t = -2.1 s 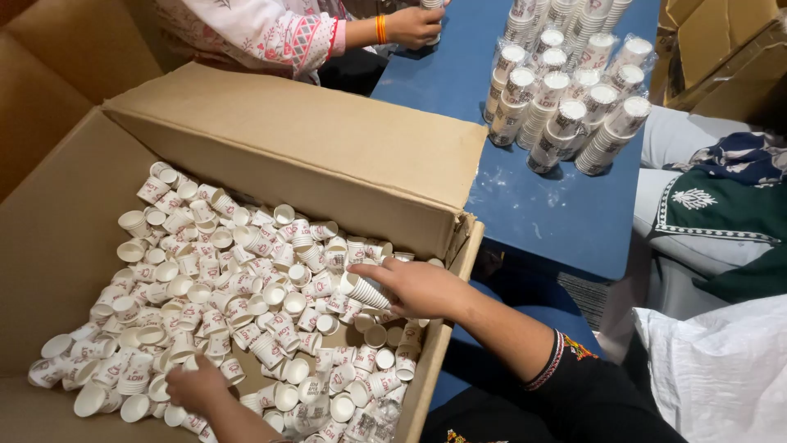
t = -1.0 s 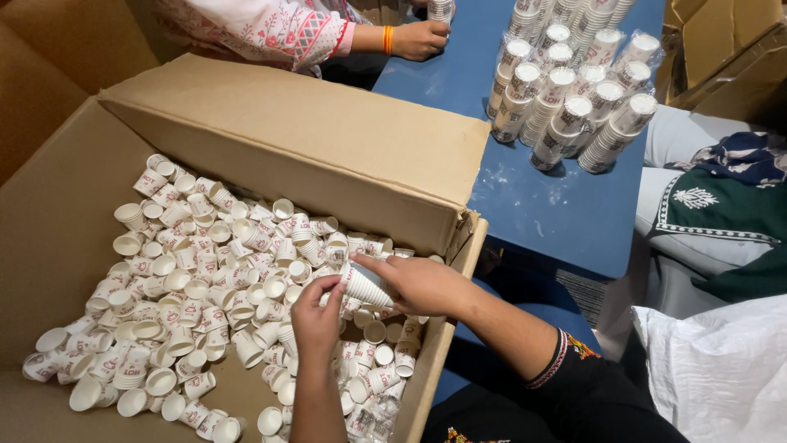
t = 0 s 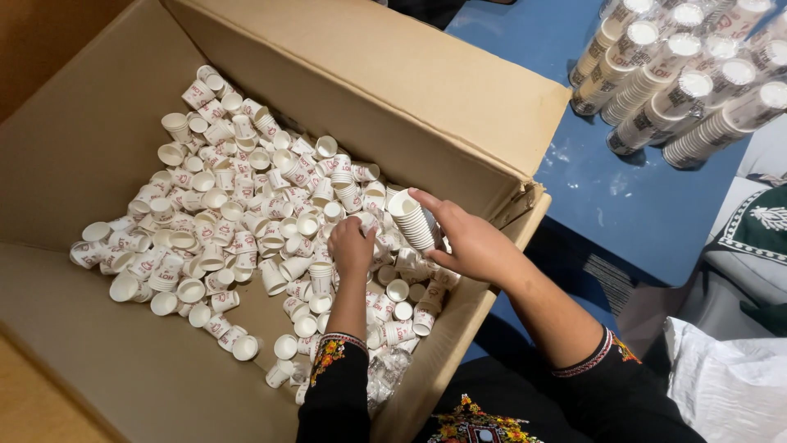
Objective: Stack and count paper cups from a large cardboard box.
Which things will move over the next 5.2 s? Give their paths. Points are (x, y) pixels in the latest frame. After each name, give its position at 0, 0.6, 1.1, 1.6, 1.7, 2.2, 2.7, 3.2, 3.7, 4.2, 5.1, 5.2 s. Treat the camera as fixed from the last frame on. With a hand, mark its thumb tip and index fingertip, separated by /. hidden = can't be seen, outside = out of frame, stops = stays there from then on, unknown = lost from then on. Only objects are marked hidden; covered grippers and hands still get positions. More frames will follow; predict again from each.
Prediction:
tall stack of paper cups: (413, 221) (413, 246) (407, 254) (411, 239) (413, 235) (429, 203) (414, 222) (440, 197) (424, 217) (414, 256) (408, 230) (410, 225)
white printed paper cup: (364, 224) (382, 211) (369, 217) (395, 221) hidden hidden hidden hidden hidden hidden hidden hidden
white printed paper cup: hidden hidden hidden hidden (387, 243) (400, 252) (410, 259) hidden hidden hidden hidden hidden
white printed paper cup: hidden hidden hidden hidden hidden hidden hidden hidden (377, 225) (393, 240) hidden hidden
left hand: (373, 229)/(360, 223) (378, 222)/(372, 191) (370, 222)/(358, 198) (376, 222)/(385, 208) (377, 218)/(383, 211) (400, 256)/(387, 240) (399, 257)/(388, 213) (401, 250)/(397, 250) (369, 233)/(363, 229) (390, 242)/(393, 235) (382, 278)/(386, 262) (376, 271)/(373, 259)
right hand: (430, 257)/(414, 189) (439, 272)/(400, 212) (440, 281)/(396, 220) (437, 273)/(406, 209) (439, 265)/(409, 202) (426, 245)/(451, 167) (421, 267)/(430, 179) (432, 237)/(467, 154) (430, 255)/(433, 169) (447, 288)/(401, 220) (430, 267)/(409, 189) (428, 267)/(414, 182)

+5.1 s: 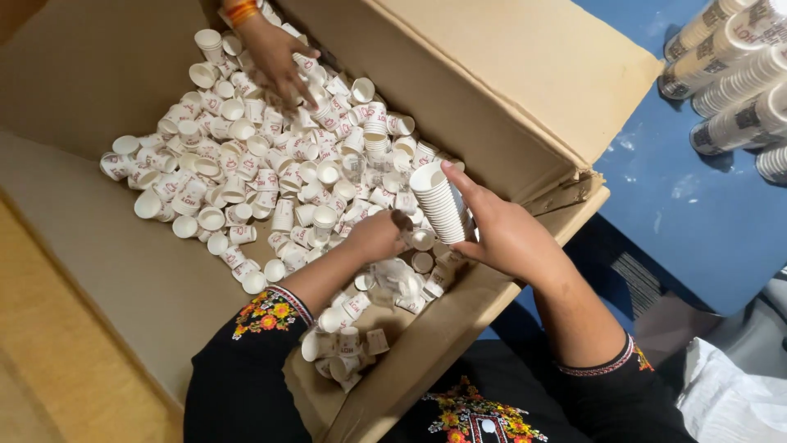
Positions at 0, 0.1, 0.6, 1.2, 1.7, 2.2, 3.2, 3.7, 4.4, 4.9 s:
tall stack of paper cups: (439, 207) (442, 202) (452, 180) (476, 171) (480, 167) (455, 183) (497, 186) (497, 192) (509, 181) (489, 187)
white printed paper cup: hidden hidden hidden (416, 202) (431, 225) (427, 230) hidden hidden hidden hidden
left hand: (402, 249)/(408, 234) (397, 241)/(395, 229) (441, 237)/(439, 215) (426, 220)/(415, 176) (435, 249)/(430, 209) (439, 239)/(426, 206) (452, 262)/(444, 230) (446, 248)/(442, 229) (450, 241)/(450, 202) (457, 240)/(458, 205)
right hand: (455, 250)/(447, 163) (453, 249)/(454, 156) (443, 226)/(498, 127) (461, 211)/(531, 123) (461, 208)/(544, 132) (447, 231)/(507, 141) (475, 227)/(560, 145) (475, 234)/(559, 151) (489, 219)/(585, 145) (471, 230)/(555, 146)

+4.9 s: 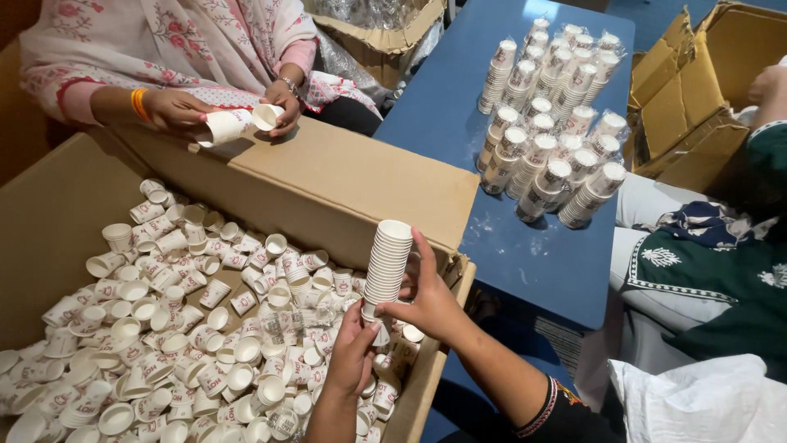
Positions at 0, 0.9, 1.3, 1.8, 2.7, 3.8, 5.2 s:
tall stack of paper cups: (386, 271) (385, 279) (406, 252) (404, 248) (397, 255) (380, 264) (398, 248)
clear plastic sleeve: hidden hidden outside outside outside outside (281, 346)
left hand: (376, 325)/(370, 295) (373, 318)/(367, 288) (332, 348)/(307, 314) (336, 438)/(347, 422) outside/(255, 441) (233, 409)/(222, 408) (317, 299)/(310, 289)
right hand: (380, 309)/(418, 228) (385, 317)/(414, 227) (395, 287)/(450, 216) (395, 285)/(445, 211) (389, 287)/(439, 214) (381, 304)/(417, 222) (392, 280)/(439, 213)

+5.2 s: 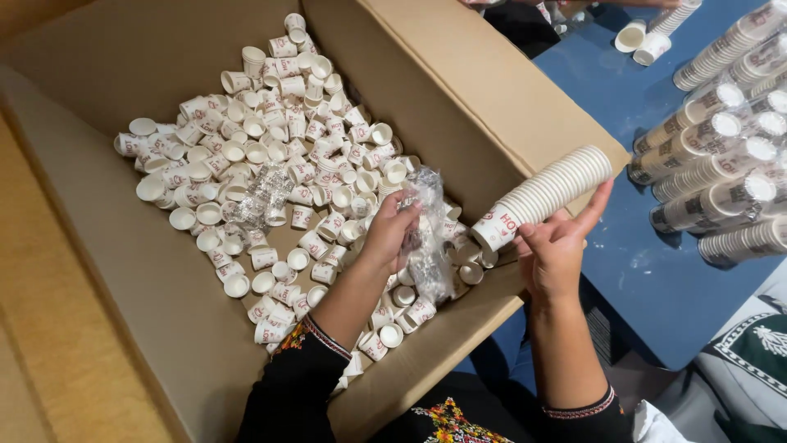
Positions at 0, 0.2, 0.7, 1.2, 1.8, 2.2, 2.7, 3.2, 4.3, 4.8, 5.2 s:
tall stack of paper cups: (542, 197) (516, 214) (536, 205) (533, 209) (508, 219) (486, 223) (450, 227) (448, 245) (456, 243) (444, 250) (451, 259)
clear plastic sleeve: (425, 234) (423, 233) (433, 225) (429, 234) (444, 246) (439, 249) (425, 259) (433, 265) (443, 268) (439, 257) (444, 257)
left hand: (422, 207)/(418, 196) (406, 205)/(410, 202) (421, 216)/(430, 216) (415, 215)/(383, 193) (468, 269)/(458, 226) (473, 266)/(460, 226) (460, 247)/(444, 218) (459, 250)/(446, 205) (464, 276)/(444, 211) (457, 262)/(438, 207) (457, 261)/(441, 212)
right hand: (525, 226)/(606, 181) (508, 246)/(569, 178) (495, 238)/(615, 208) (495, 239)/(614, 212) (480, 254)/(584, 210) (485, 249)/(537, 206) (473, 250)/(480, 208) (465, 257)/(477, 219) (470, 255)/(483, 217) (452, 273)/(446, 254) (469, 259)/(466, 250)

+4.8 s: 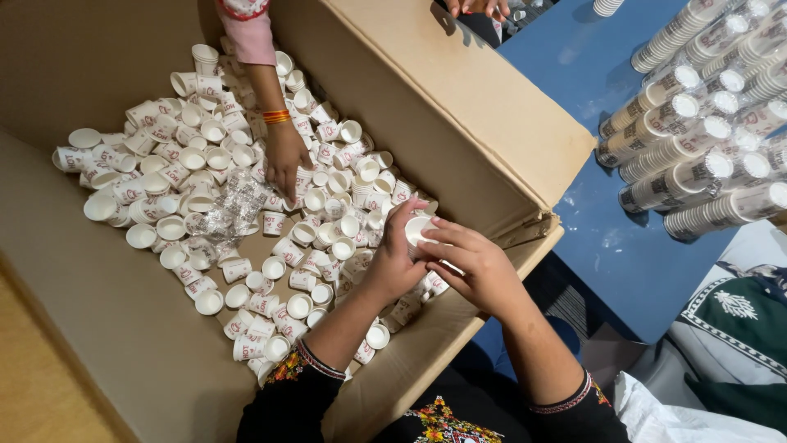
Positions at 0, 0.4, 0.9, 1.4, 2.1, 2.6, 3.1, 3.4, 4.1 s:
tall stack of paper cups: (421, 244) (429, 253) (434, 235) (437, 273) (427, 302) (453, 247) (455, 222) (582, 169) (603, 144)
clear plastic sleeve: (421, 265) (429, 265) (434, 235) (437, 273) (427, 302) (453, 247) (451, 221) (582, 169) (603, 144)
left hand: (434, 254)/(413, 199) (434, 254)/(416, 204) (405, 240)/(389, 213) (449, 263)/(436, 242) (431, 241)/(426, 218) (424, 322)/(444, 238) (488, 250)/(478, 200) (594, 201)/(589, 150) (612, 173)/(604, 93)
right hand: (431, 267)/(423, 248) (447, 252)/(444, 242) (453, 236)/(458, 227) (475, 229)/(471, 224) (431, 273)/(437, 229) (495, 206)/(498, 200) (538, 225)/(556, 205) (628, 226)/(734, 224) (644, 200)/(720, 168)

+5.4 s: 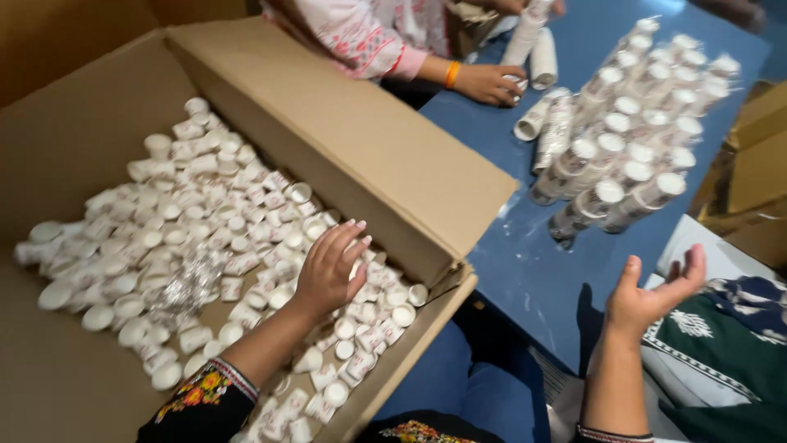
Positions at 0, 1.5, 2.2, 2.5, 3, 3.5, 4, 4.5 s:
short stack of paper cups: hidden (365, 290) (376, 267) (369, 281) (361, 281) (362, 280) (348, 300) (361, 277)
white printed paper cup: hidden hidden (326, 242) (354, 272) hidden hidden hidden hidden
white printed paper cup: hidden hidden hidden hidden hidden hidden (338, 292) (355, 268)
left hand: (365, 262)/(367, 240) (356, 280)/(356, 277) (330, 255)/(329, 252) (337, 270)/(335, 264) (350, 252)/(350, 244) (326, 266)/(326, 261) (327, 283)/(333, 278) (357, 285)/(361, 283)
right hand: (626, 258)/(690, 252) (355, 308)/(348, 264) (369, 286)/(382, 240) (369, 303)/(375, 246) (361, 305)/(366, 258) (361, 305)/(364, 257) (360, 322)/(339, 273) (360, 304)/(359, 253)

